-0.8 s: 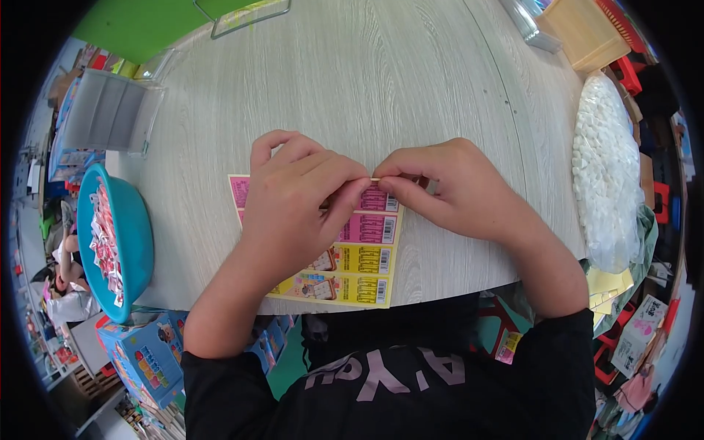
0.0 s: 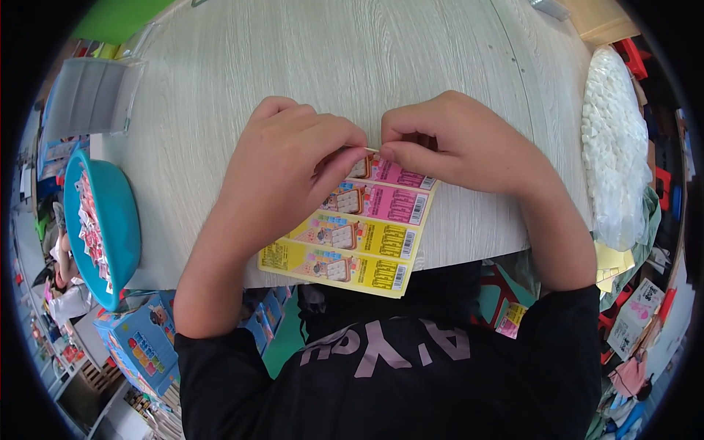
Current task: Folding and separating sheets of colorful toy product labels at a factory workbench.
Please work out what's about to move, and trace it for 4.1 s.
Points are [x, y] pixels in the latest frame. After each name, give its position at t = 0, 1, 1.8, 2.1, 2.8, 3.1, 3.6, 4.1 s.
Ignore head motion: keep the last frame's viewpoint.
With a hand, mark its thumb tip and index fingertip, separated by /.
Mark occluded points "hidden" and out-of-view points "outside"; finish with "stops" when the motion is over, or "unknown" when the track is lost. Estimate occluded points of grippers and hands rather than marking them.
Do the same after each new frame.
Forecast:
stack of pink and yellow label sheets: [347, 220] [355, 230] [344, 217] [334, 197] [322, 164] [331, 176] [372, 181] [379, 34]
left hand: [350, 153]/[350, 149] [346, 164]/[347, 157] [348, 141]/[342, 139] [339, 122]/[330, 120] [300, 91]/[299, 80] [308, 105]/[310, 93] [308, 103]/[317, 70] [274, 70]/[285, 41]
right hand: [393, 153]/[398, 151] [383, 157]/[390, 147] [418, 144]/[427, 142] [417, 129]/[426, 130] [432, 77]/[429, 69] [404, 115]/[401, 103] [412, 117]/[408, 114] [487, 31]/[476, 29]

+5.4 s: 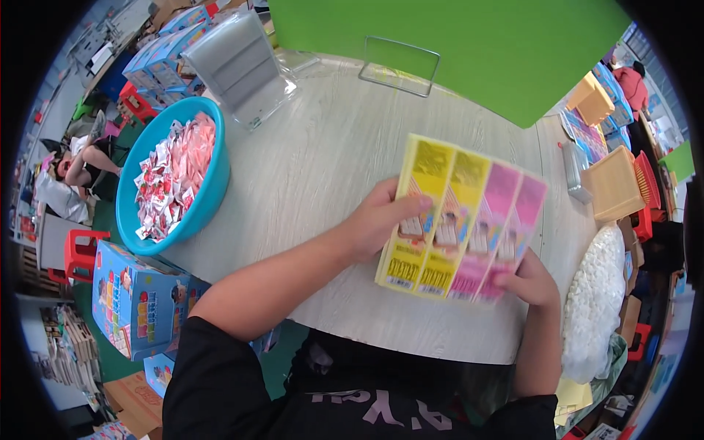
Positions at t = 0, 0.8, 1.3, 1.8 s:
stack of pink and yellow label sheets: [462, 223] [483, 226] [481, 214] [466, 231]
left hand: [427, 202]/[442, 195] [433, 216]/[440, 189] [429, 234]/[439, 212] [437, 263]/[450, 222]
right hand: [495, 286]/[482, 239] [479, 249]/[481, 237] [475, 257]/[475, 226] [449, 273]/[463, 212]

